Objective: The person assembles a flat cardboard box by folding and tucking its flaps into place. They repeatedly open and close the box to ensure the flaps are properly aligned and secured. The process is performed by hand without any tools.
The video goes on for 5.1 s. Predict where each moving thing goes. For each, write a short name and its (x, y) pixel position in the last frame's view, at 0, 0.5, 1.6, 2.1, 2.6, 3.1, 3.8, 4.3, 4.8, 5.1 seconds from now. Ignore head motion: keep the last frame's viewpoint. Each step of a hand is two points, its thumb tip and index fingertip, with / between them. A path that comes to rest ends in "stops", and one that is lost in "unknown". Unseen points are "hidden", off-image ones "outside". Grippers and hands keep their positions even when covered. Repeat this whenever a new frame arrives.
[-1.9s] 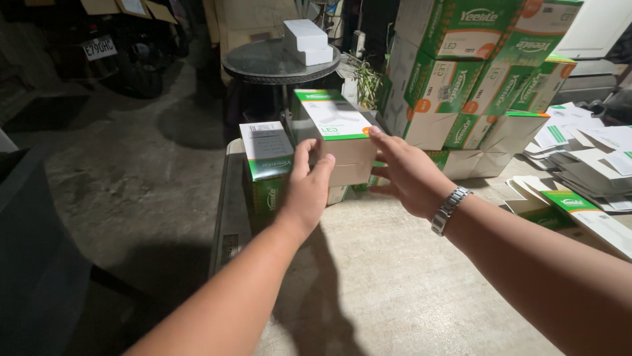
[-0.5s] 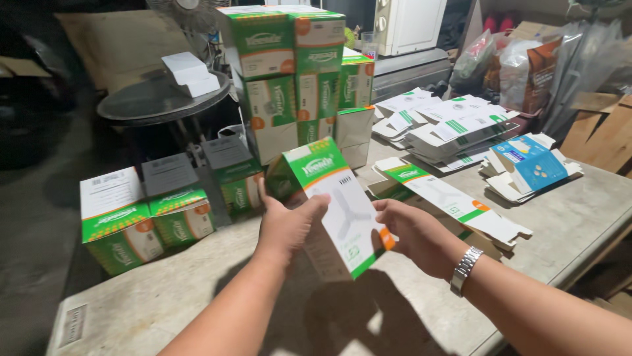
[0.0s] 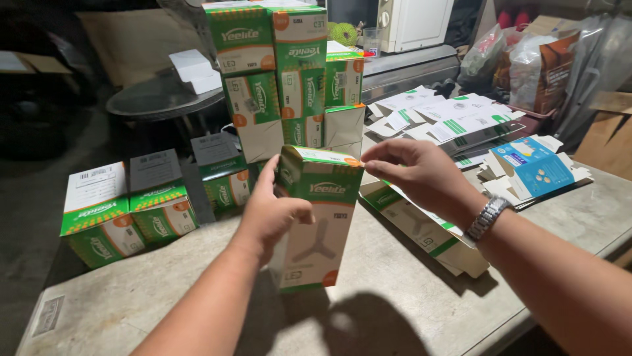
green and white Yeelite LED bulb box: (316, 218) (291, 237) (277, 234) (270, 235) (284, 244) (313, 218) (313, 203) (309, 212) (310, 208) (313, 203)
left hand: (308, 212)/(288, 156) (290, 224)/(296, 165) (280, 218)/(306, 178) (261, 215)/(293, 175) (263, 216)/(301, 184) (284, 200)/(300, 195) (279, 192)/(292, 202) (289, 213)/(265, 210) (312, 251)/(324, 157) (319, 242)/(317, 160)
right hand: (373, 169)/(367, 167) (342, 189)/(322, 159) (328, 204)/(307, 168) (361, 155)/(362, 140) (343, 197)/(334, 194) (368, 202)/(360, 200) (362, 198)/(361, 191) (349, 214)/(350, 196) (346, 208)/(350, 178) (358, 193)/(357, 176)

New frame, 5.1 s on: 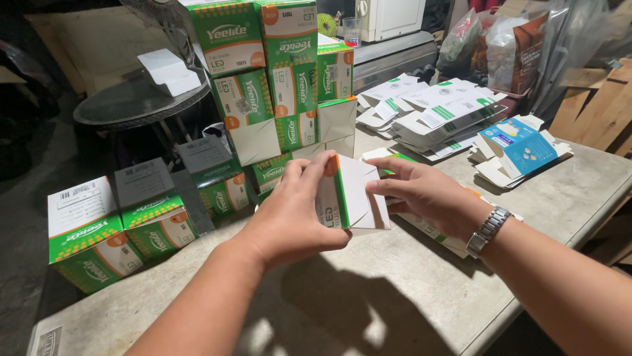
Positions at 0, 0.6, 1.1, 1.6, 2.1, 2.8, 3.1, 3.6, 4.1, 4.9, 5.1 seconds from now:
green and white Yeelite LED bulb box: (326, 200) (318, 195) (314, 190) (304, 195) (307, 192) (297, 191) (296, 190) (301, 195) (301, 198) (303, 204) (303, 207)
left hand: (340, 240)/(327, 154) (338, 229)/(311, 144) (347, 221)/(315, 142) (353, 219)/(315, 153) (353, 215)/(298, 137) (337, 214)/(292, 142) (334, 215)/(288, 139) (346, 222)/(301, 146) (342, 229)/(305, 151) (344, 242)/(320, 160) (344, 244)/(323, 161)
right hand: (372, 186)/(365, 168) (364, 184)/(355, 162) (377, 143)/(370, 159) (332, 185)/(321, 169) (372, 165)/(356, 154) (356, 201)/(353, 194) (376, 195)/(370, 196) (367, 201)/(369, 210) (364, 212)/(371, 212) (358, 151)/(346, 165) (351, 155)/(338, 167)

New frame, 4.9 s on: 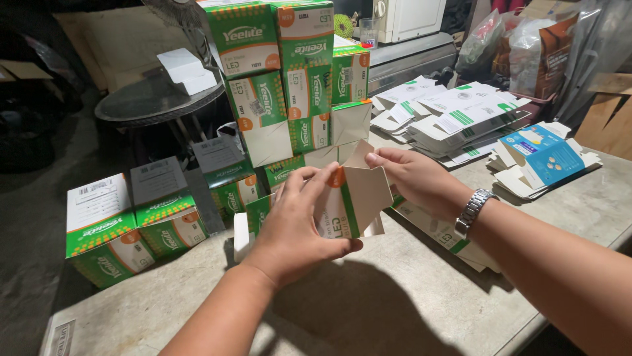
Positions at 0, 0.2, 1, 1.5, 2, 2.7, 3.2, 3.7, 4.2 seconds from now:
green and white Yeelite LED bulb box: (314, 210) (314, 212) (311, 211) (321, 217) (321, 221) (324, 232) (315, 237) (310, 235) (302, 243)
left hand: (355, 251)/(332, 165) (355, 253)/(336, 167) (350, 245)/(325, 164) (344, 232)/(311, 176) (242, 209)/(257, 224) (264, 246)/(254, 253) (262, 254)/(257, 255) (259, 250)/(253, 253) (257, 255)/(245, 222)
right hand: (372, 157)/(358, 170) (365, 161)/(350, 173) (379, 196)/(371, 196) (396, 211)/(384, 209) (395, 211)/(387, 216) (400, 237)/(388, 235) (391, 224)/(381, 218) (373, 175)/(372, 174) (318, 225)/(314, 208)

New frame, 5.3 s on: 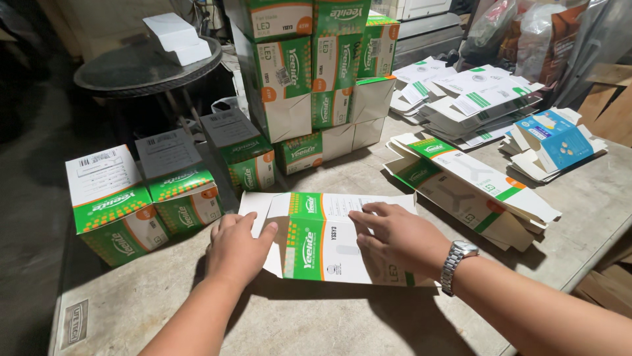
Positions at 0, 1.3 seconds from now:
green and white Yeelite LED bulb box: (341, 239) (347, 251)
left hand: (273, 226)/(254, 214) (247, 235)/(245, 221)
right hand: (361, 240)/(348, 214) (371, 257)/(358, 232)

